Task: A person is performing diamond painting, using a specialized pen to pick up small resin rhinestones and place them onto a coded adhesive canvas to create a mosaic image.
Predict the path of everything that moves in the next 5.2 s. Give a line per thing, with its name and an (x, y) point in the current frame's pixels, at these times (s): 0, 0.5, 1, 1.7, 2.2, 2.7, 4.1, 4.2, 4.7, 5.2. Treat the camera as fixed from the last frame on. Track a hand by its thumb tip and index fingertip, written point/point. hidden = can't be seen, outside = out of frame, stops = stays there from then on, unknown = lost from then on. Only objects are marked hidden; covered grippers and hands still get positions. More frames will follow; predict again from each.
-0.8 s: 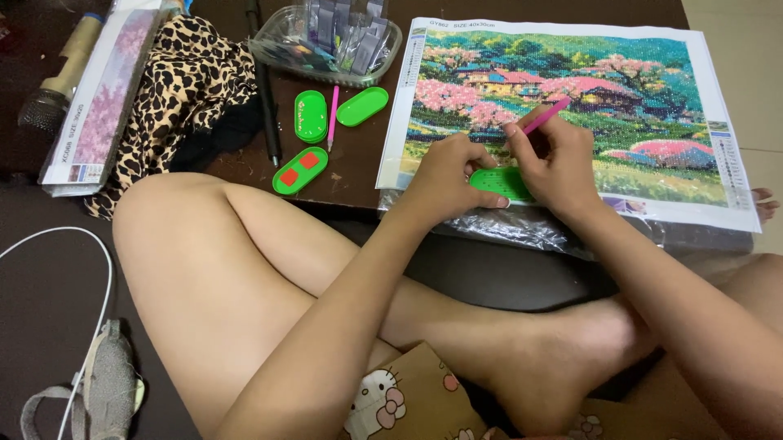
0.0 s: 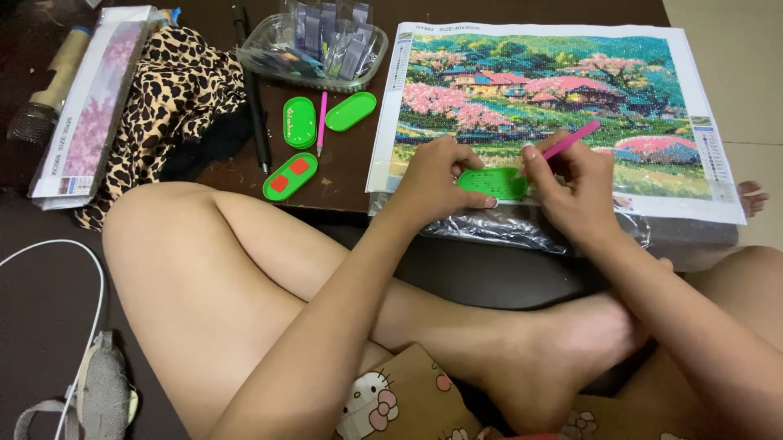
pink diamond painting pen: (563, 145) (546, 156) (544, 157) (552, 154) (565, 139) (530, 113) (540, 113) (536, 116) (530, 119) (528, 120)
right hand: (529, 150)/(528, 161) (514, 159)/(516, 175) (511, 161)/(514, 175) (517, 158)/(516, 170) (526, 143)/(525, 157) (503, 116)/(499, 133) (508, 118)/(507, 130) (503, 121)/(503, 135) (499, 127)/(499, 138) (498, 127)/(498, 140)

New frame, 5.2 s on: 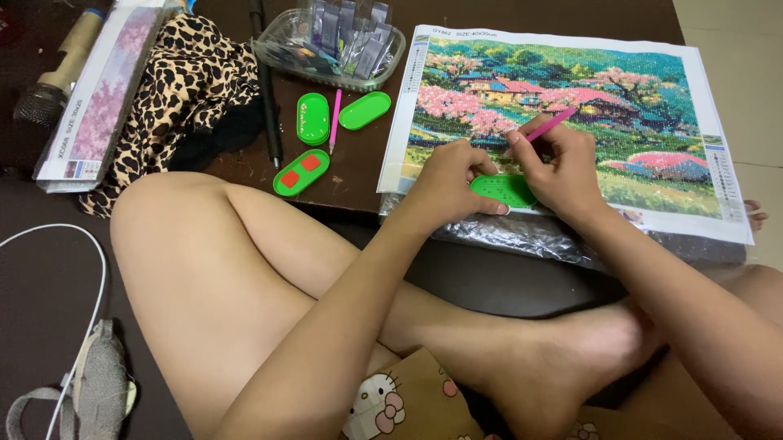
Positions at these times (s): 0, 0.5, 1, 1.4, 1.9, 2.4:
pink diamond painting pen: (543, 128) (572, 122) (535, 161) (560, 148) (572, 173) (553, 166)
right hand: (513, 134)/(511, 147) (538, 114)/(522, 125) (511, 159)/(513, 164) (530, 142)/(519, 155) (530, 172)/(526, 178) (519, 166)/(514, 179)

